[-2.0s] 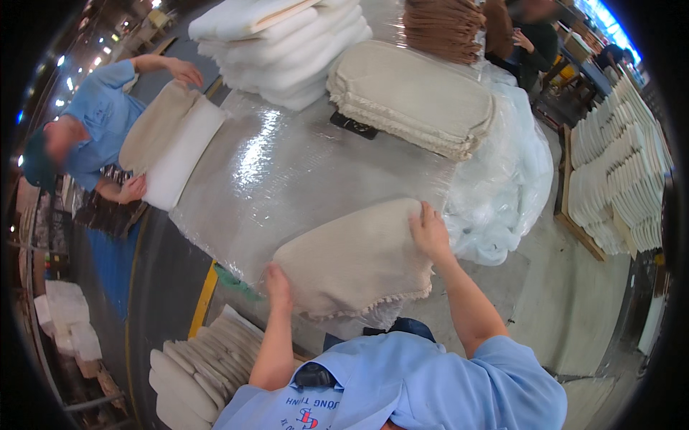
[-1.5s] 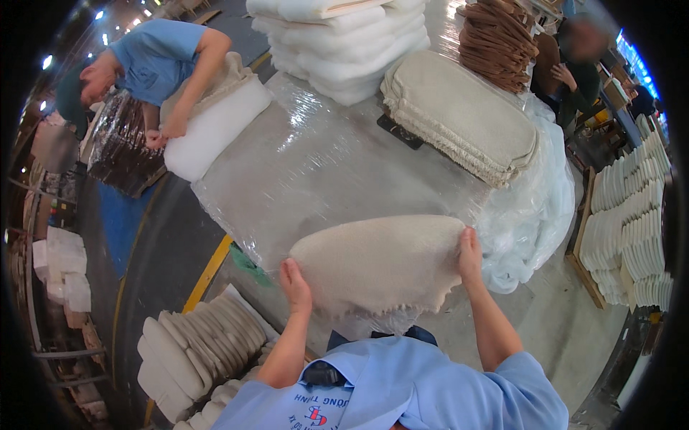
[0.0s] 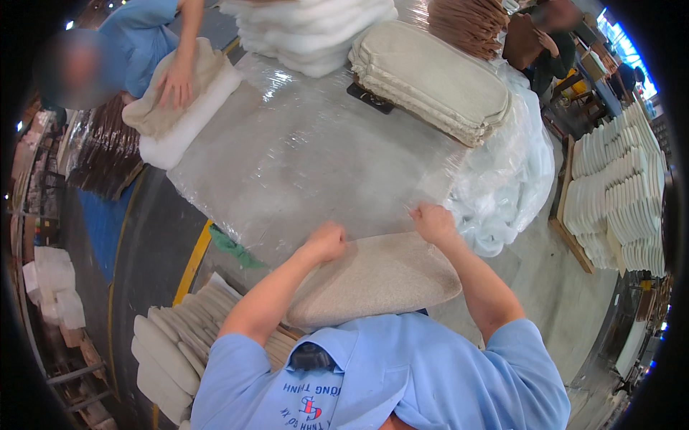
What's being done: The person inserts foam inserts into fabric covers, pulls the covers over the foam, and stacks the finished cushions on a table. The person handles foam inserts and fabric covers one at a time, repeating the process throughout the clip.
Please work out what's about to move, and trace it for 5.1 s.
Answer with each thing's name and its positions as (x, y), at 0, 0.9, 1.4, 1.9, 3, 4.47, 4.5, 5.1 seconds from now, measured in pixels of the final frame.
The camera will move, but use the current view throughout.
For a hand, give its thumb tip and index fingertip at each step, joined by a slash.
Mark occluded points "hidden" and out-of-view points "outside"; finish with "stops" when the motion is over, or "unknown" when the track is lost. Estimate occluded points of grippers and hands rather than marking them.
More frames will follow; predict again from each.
beige fabric-covered foam cushion: (371, 279) (370, 271) (375, 272) (373, 268) (376, 199) (383, 286) (380, 288) (375, 286)
left hand: (349, 244)/(339, 243) (353, 237)/(341, 238) (349, 233)/(340, 235) (332, 282)/(337, 266) (372, 179)/(359, 156) (368, 243)/(358, 244) (367, 244)/(357, 243) (368, 228)/(360, 232)
right hand: (416, 217)/(421, 221) (394, 218)/(398, 219) (398, 221)/(400, 223) (370, 280)/(362, 261) (389, 241)/(404, 212) (451, 286)/(450, 266) (447, 290)/(445, 270) (379, 245)/(383, 238)

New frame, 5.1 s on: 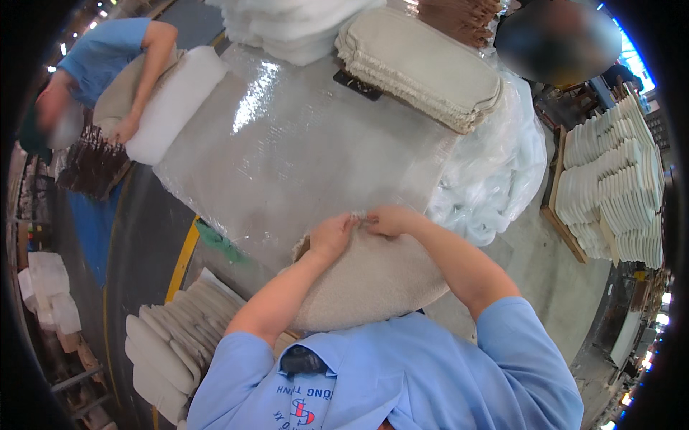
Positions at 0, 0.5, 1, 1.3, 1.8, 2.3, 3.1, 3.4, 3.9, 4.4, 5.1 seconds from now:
beige fabric-covered foam cushion: (366, 277) (370, 272) (364, 276) (368, 265) (353, 204) (352, 214) (348, 215) (351, 213) (350, 236) (346, 222) (431, 229)
left hand: (357, 218)/(349, 222) (355, 218)/(345, 220) (320, 230)/(306, 232) (274, 258)/(255, 251) (279, 237)/(255, 219) (360, 230)/(349, 197) (297, 209)/(281, 191) (275, 206)/(257, 201) (256, 246)/(263, 240) (248, 222)/(268, 225) (302, 212)/(307, 200)
right hand: (369, 235)/(373, 228) (372, 218)/(375, 213) (391, 218)/(391, 214) (432, 224)/(448, 212) (420, 194)/(431, 172) (365, 239)/(364, 208) (352, 221)/(352, 186) (405, 175)/(419, 149) (443, 179)/(428, 181) (436, 163)/(407, 176) (512, 144)/(452, 102)

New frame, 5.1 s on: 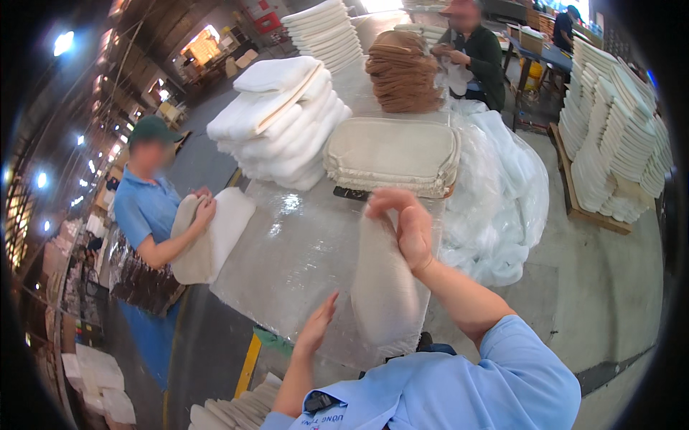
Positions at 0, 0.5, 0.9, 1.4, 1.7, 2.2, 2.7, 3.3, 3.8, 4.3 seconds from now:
beige fabric-covered foam cushion: (384, 279) (314, 343) (287, 391) (300, 388) (264, 417) (276, 394) (267, 391) (311, 386) outside hidden
left hand: (329, 300)/(335, 292) (298, 307)/(323, 276) (275, 351)/(291, 325) (255, 383)/(264, 373) (249, 368)/(259, 354) (264, 304)/(287, 299) (266, 356)/(293, 344) (311, 409)/(306, 400) outside unknown
right hand: (414, 204)/(376, 196) (337, 312)/(336, 258) (318, 351)/(327, 299) (360, 314)/(364, 310) (315, 407)/(319, 383) (321, 419)/(333, 409) (311, 367)/(302, 346) (329, 307)/(324, 298) (334, 373)/(333, 369) outside

